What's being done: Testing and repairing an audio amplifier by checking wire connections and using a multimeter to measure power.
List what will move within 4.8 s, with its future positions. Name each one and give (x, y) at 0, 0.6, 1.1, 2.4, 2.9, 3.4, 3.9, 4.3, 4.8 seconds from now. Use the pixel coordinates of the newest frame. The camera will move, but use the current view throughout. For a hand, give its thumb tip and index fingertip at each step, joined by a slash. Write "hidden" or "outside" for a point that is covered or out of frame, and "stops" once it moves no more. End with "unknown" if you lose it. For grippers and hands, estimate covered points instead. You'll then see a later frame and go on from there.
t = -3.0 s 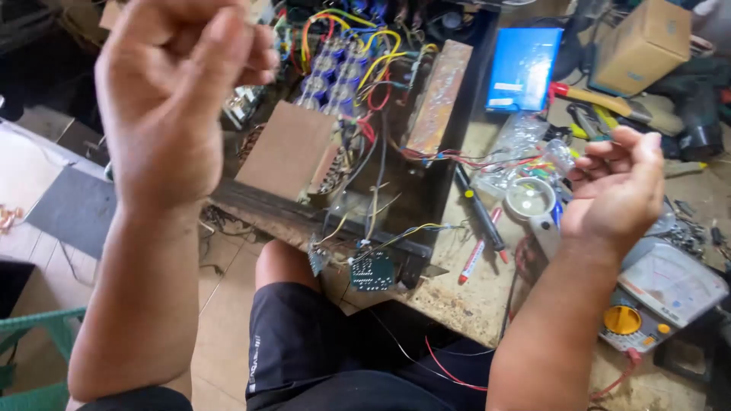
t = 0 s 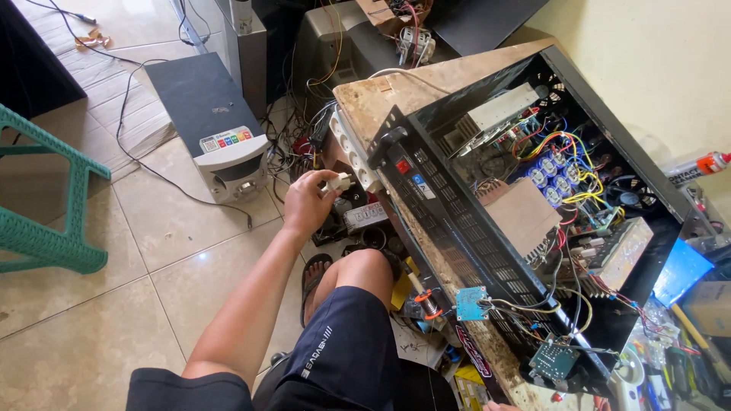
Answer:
white power plug: (340, 183) (352, 183) (364, 182) (370, 187) (370, 187) hidden hidden hidden hidden
bundle of thin red and black wires: (626, 304) (626, 304) (626, 304) (626, 304) (626, 304) (626, 304) (638, 331) (641, 336) (642, 340)
left hand: (338, 192)/(336, 176) (348, 194)/(351, 184) (356, 188)/(357, 181) (379, 162)/(369, 160) (382, 166)/(372, 161) (688, 275)/(688, 267) (693, 362)/(694, 344) (698, 356)/(696, 350) (702, 354)/(698, 354)

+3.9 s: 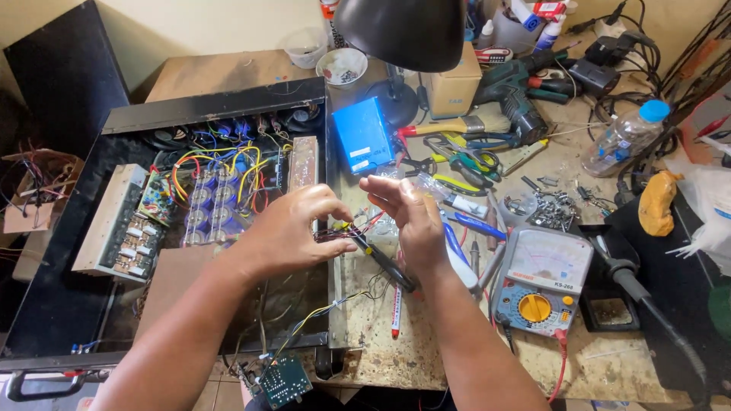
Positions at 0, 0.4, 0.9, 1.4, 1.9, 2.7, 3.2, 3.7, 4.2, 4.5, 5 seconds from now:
bundle of thin red and black wires: (358, 227) (361, 230) (362, 233) (362, 233) (363, 234) (362, 233) (355, 235) (361, 234) (365, 234) stops
left hand: (348, 246)/(348, 223) (346, 238)/(351, 228) (344, 235)/(349, 232) (344, 239)/(347, 234) (344, 238)/(349, 234) (346, 236)/(350, 233) (348, 237)/(346, 235) (347, 238)/(348, 236) (343, 243)/(341, 238) (338, 251)/(334, 247) (343, 254)/(341, 248)
right hand: (410, 185)/(370, 175) (406, 187)/(363, 180) (407, 189)/(363, 182) (406, 190)/(363, 182) (407, 190)/(363, 182) (415, 191)/(373, 179) (434, 214)/(368, 205) (436, 187)/(388, 180) (368, 211)/(358, 205) (367, 217)/(363, 203) (377, 203)/(368, 199)

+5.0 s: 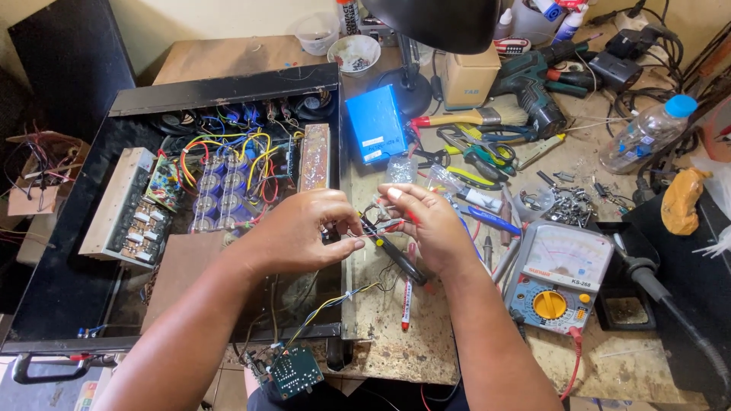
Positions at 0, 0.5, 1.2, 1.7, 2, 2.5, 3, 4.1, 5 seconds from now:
bundle of thin red and black wires: (380, 226) (364, 229) (375, 219) (373, 220) (368, 220) (369, 217) (364, 218) (357, 223) (357, 223)
white lighter with black top: (483, 200) (483, 200) (483, 200) (483, 200) (483, 200) (483, 200) (483, 200) (483, 200) (474, 182)
left hand: (356, 243)/(353, 237) (317, 210)/(310, 202) (126, 369)/(88, 361) (133, 372)/(80, 367) (133, 369)/(81, 363) (115, 377)/(136, 377) (115, 358)/(136, 365) (123, 353)/(134, 369) (122, 353)/(133, 363)
right hand: (390, 192)/(380, 188) (424, 173)/(385, 185) (436, 168)/(410, 175) (433, 173)/(408, 180) (433, 175)/(408, 182) (436, 172)/(410, 180) (436, 168)/(411, 178) (513, 167)/(520, 151) (488, 197)/(485, 171)

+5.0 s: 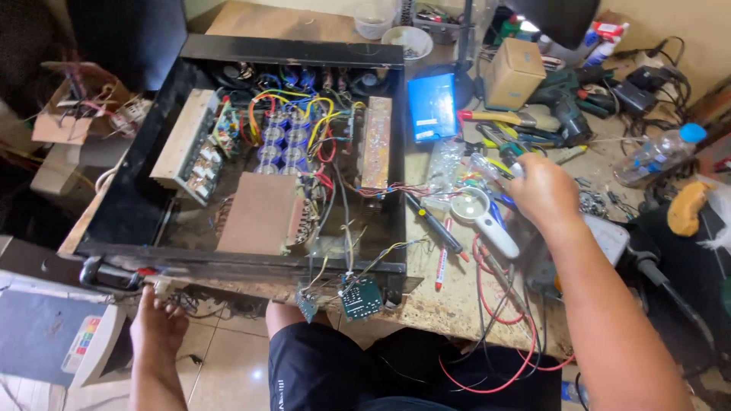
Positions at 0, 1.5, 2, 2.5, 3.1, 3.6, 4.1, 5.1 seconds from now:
white power plug: (160, 285) (46, 303) hidden hidden hidden hidden hidden hidden
bundle of thin red and black wires: (409, 190) (409, 190) (409, 190) (409, 190) (440, 196) (445, 192) (444, 199) (447, 194)
white lighter with black top: (514, 167) hidden (561, 275) (503, 219) (477, 190) (471, 213) (474, 207) (462, 221)
left hand: (151, 284)/(160, 295) (24, 309)/(2, 336) (101, 264)/(101, 217) (122, 124)/(114, 112) (438, 197)/(438, 195) (437, 191)/(441, 189) (438, 196)/(440, 194) (440, 189)/(436, 190)

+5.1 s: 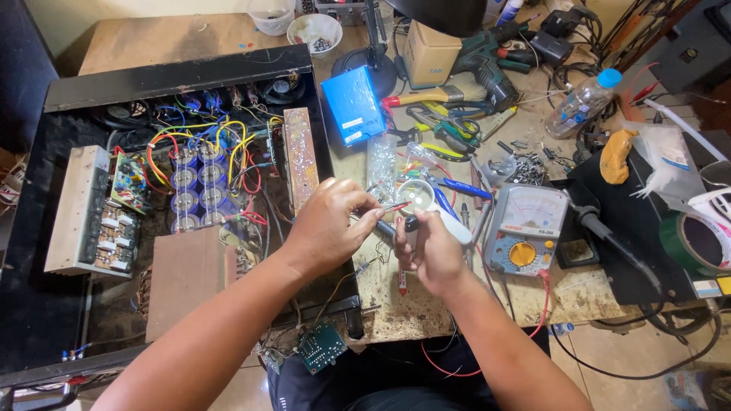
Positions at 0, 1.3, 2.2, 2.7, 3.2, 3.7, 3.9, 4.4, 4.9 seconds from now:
white lighter with black top: (411, 231) (399, 234) (404, 231) (403, 243) (402, 237) (408, 228) (419, 212) (421, 210) (402, 233)
right hand: (416, 206)/(401, 237) (402, 215)/(389, 243) (409, 215)/(394, 240) (411, 219)/(385, 252) (407, 215)/(390, 245) (415, 208)/(389, 230) (385, 219)/(381, 195) (389, 210)/(386, 198) (409, 211)/(390, 239)

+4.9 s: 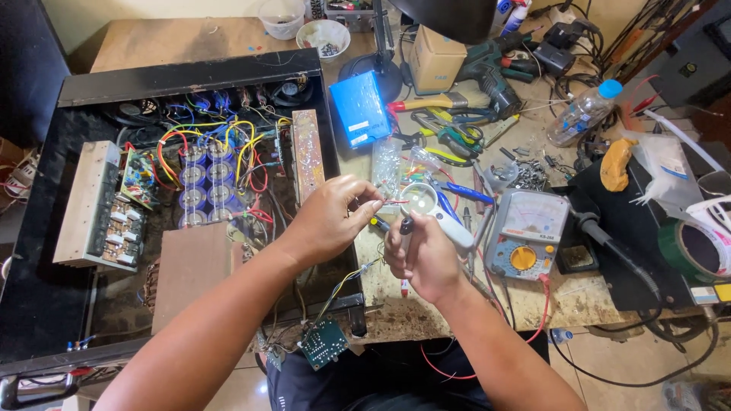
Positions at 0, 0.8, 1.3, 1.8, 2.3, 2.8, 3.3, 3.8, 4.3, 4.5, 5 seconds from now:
white lighter with black top: (407, 233) (432, 217) (430, 221) (426, 219) (425, 214) (449, 210) (444, 210) (436, 209) (440, 202) (445, 202) (403, 227)
left hand: (375, 204)/(378, 203) (379, 214)/(379, 211) (383, 214)/(383, 214) (381, 213)/(379, 215) (380, 213)/(377, 214) (378, 208)/(379, 212) (379, 207)/(381, 208) (388, 212)/(387, 208) (393, 207)/(392, 184) (384, 204)/(389, 200) (386, 199)/(388, 199)
right hand: (414, 212)/(395, 239) (400, 216)/(397, 204) (400, 215)/(398, 214) (393, 222)/(393, 214) (397, 213)/(396, 216) (415, 215)/(407, 208) (413, 211)/(407, 209) (407, 208)/(399, 212) (408, 198)/(403, 200) (414, 197)/(407, 201) (403, 207)/(394, 236)

